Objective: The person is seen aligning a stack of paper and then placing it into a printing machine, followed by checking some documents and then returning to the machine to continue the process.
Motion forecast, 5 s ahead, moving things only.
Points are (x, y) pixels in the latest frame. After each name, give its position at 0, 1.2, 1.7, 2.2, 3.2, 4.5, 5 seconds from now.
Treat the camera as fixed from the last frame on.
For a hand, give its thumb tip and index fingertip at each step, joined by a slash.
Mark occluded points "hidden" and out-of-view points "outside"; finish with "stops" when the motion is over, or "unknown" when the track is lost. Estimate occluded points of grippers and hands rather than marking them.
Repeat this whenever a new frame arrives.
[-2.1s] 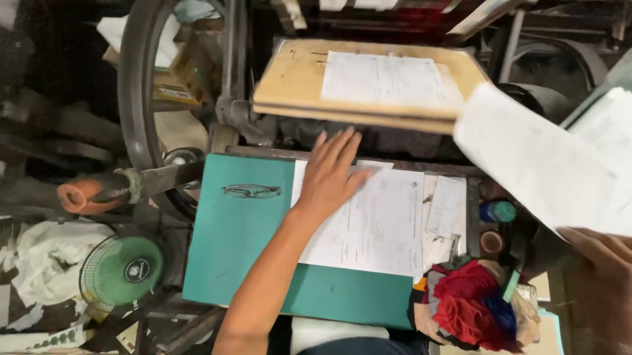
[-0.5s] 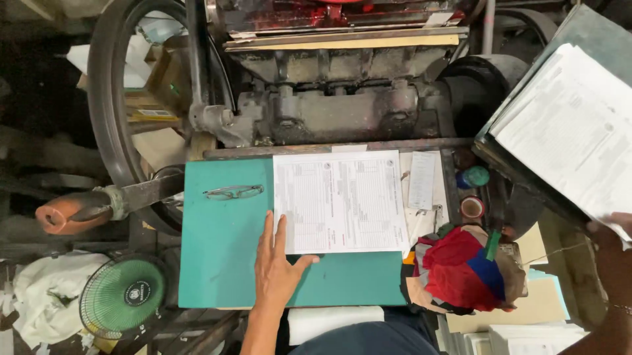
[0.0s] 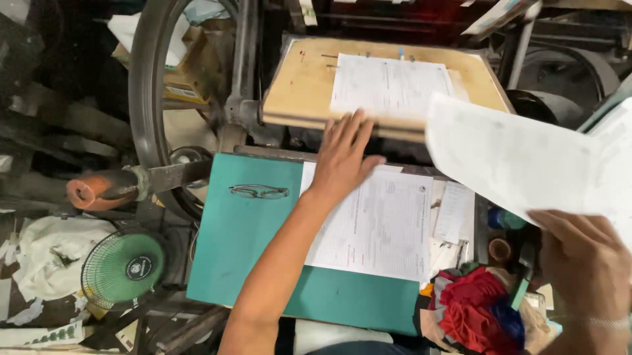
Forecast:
printed paper form: (391, 89) (367, 222) (371, 219) (371, 219) hidden hidden hidden
printed paper form: (518, 163) hidden hidden (395, 101) (363, 216) (363, 232) hidden
printed paper form: hidden (593, 187) (576, 179) (562, 172) hidden (383, 153) (355, 226)
printed paper form: hidden hidden hidden hidden (585, 180) (415, 99) (399, 79)
left hand: (381, 156)/(368, 119) (332, 274)/(311, 221) (329, 265)/(305, 211) (387, 150)/(374, 112) (327, 280)/(293, 230) (338, 174)/(344, 163) (333, 280)/(302, 233)
right hand: (543, 223)/(537, 219) (570, 256)/(599, 242) unknown

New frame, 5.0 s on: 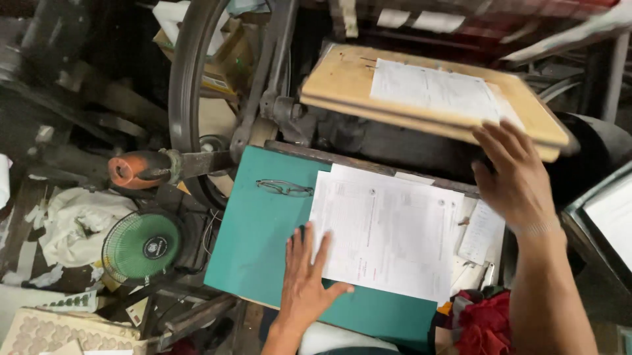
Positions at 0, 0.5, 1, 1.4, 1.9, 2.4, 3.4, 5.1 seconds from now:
printed paper form: (383, 234) (402, 235) (402, 235) (402, 235) hidden hidden hidden hidden
printed paper form: (434, 92) (434, 92) (434, 92) (422, 145) (386, 233) (396, 233) (396, 233) hidden
printed paper form: hidden outside (613, 222) (472, 133) (430, 107) (425, 120) (415, 146) (404, 239)
printed paper form: hidden hidden hidden hidden hidden outside (472, 128) (454, 97)
left hand: (352, 285)/(326, 234) (346, 279)/(328, 225) (391, 209)/(383, 175) (389, 162)/(391, 141) (335, 271)/(329, 239) (348, 278)/(334, 230) (387, 161)/(386, 137) (396, 200)/(391, 168)
right hand: (486, 165)/(480, 133) outside (600, 316)/(620, 282) (528, 178)/(508, 176) (477, 149)/(464, 119) outside (522, 173)/(506, 170) unknown

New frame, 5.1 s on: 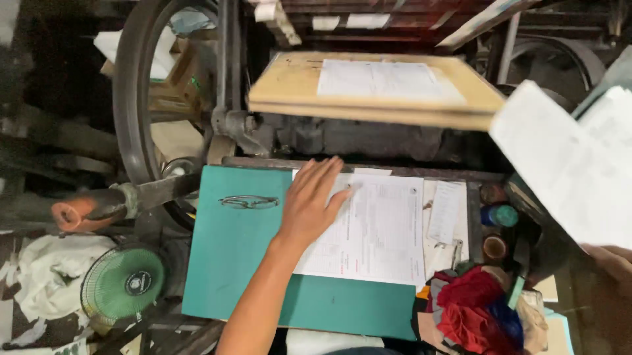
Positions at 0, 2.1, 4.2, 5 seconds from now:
printed paper form: hidden hidden (376, 88) (348, 214)
printed paper form: hidden hidden (492, 134) (375, 84)
left hand: (347, 190)/(335, 160) (381, 152)/(365, 112) (366, 144)/(349, 103) (323, 273)/(283, 226)

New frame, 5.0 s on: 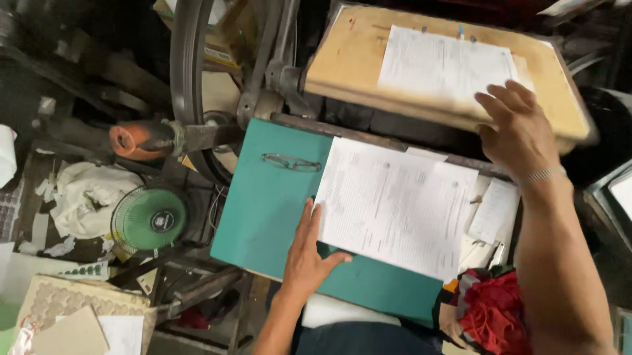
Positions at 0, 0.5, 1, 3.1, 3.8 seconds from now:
printed paper form: hidden hidden (624, 173) (475, 68) (383, 205)
left hand: (349, 260)/(317, 206) (348, 246)/(325, 197) (375, 178)/(369, 150) (399, 159)/(395, 122) (322, 235)/(333, 226)

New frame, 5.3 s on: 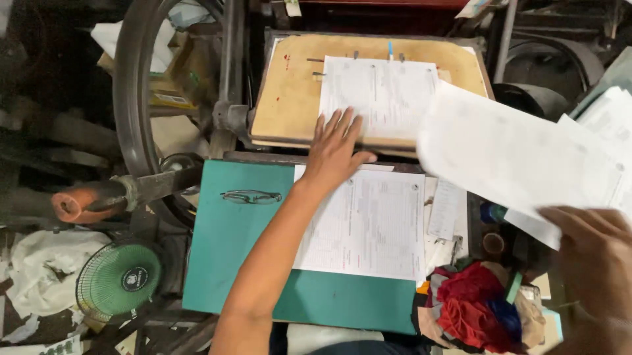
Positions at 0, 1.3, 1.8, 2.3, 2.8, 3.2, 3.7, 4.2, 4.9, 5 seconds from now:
printed paper form: (377, 97) (360, 227) (360, 227) (360, 227) hidden hidden hidden hidden hidden hidden
printed paper form: (513, 153) hidden hidden (375, 143) (352, 223) (360, 223) (360, 223) (360, 223) hidden hidden
printed paper form: hidden (601, 226) (578, 204) (398, 99) (380, 91) (374, 91) (367, 90) (360, 90) (351, 227) (361, 229)
printed paper form: hidden hidden hidden hidden hidden outside outside (445, 117) (389, 89) (389, 89)
left hand: (373, 157)/(355, 121) (323, 282)/(294, 247) (349, 220)/(332, 194) (330, 157)/(333, 146) (317, 276)/(295, 233) (329, 283)/(306, 233) (326, 258)/(300, 214) (366, 147)/(349, 113) (324, 281)/(295, 225) (329, 283)/(306, 224)
right hand: (563, 227)/(552, 219) (627, 306)/outside (586, 291)/(596, 267) (454, 128)/(443, 128) (430, 150)/(428, 126) (613, 275)/outside (622, 300)/(621, 282) (495, 166)/(480, 162) (443, 169)/(443, 143) (533, 224)/(563, 208)

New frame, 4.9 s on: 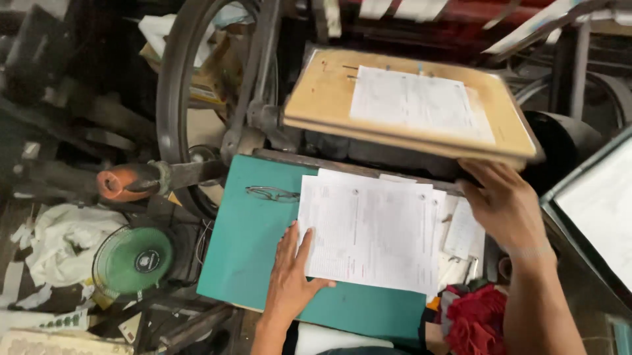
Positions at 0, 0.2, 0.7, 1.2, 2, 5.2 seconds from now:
printed paper form: (367, 233) (378, 236) (388, 234) (388, 234) hidden hidden
printed paper form: (413, 102) (413, 102) (413, 102) (413, 102) (372, 231) hidden
printed paper form: hidden (626, 200) (591, 201) (560, 202) (407, 111) (407, 111)
press lever with orange handle: (128, 181) (128, 181) (128, 181) (128, 181) (128, 181) (157, 171)
left hand: (334, 285)/(309, 228) (338, 288)/(320, 227) (334, 283)/(314, 222) (397, 178)/(388, 144) (333, 280)/(316, 237) (163, 185)/(127, 172)
right hand: (462, 184)/(464, 158) (552, 246)/(584, 232) unknown

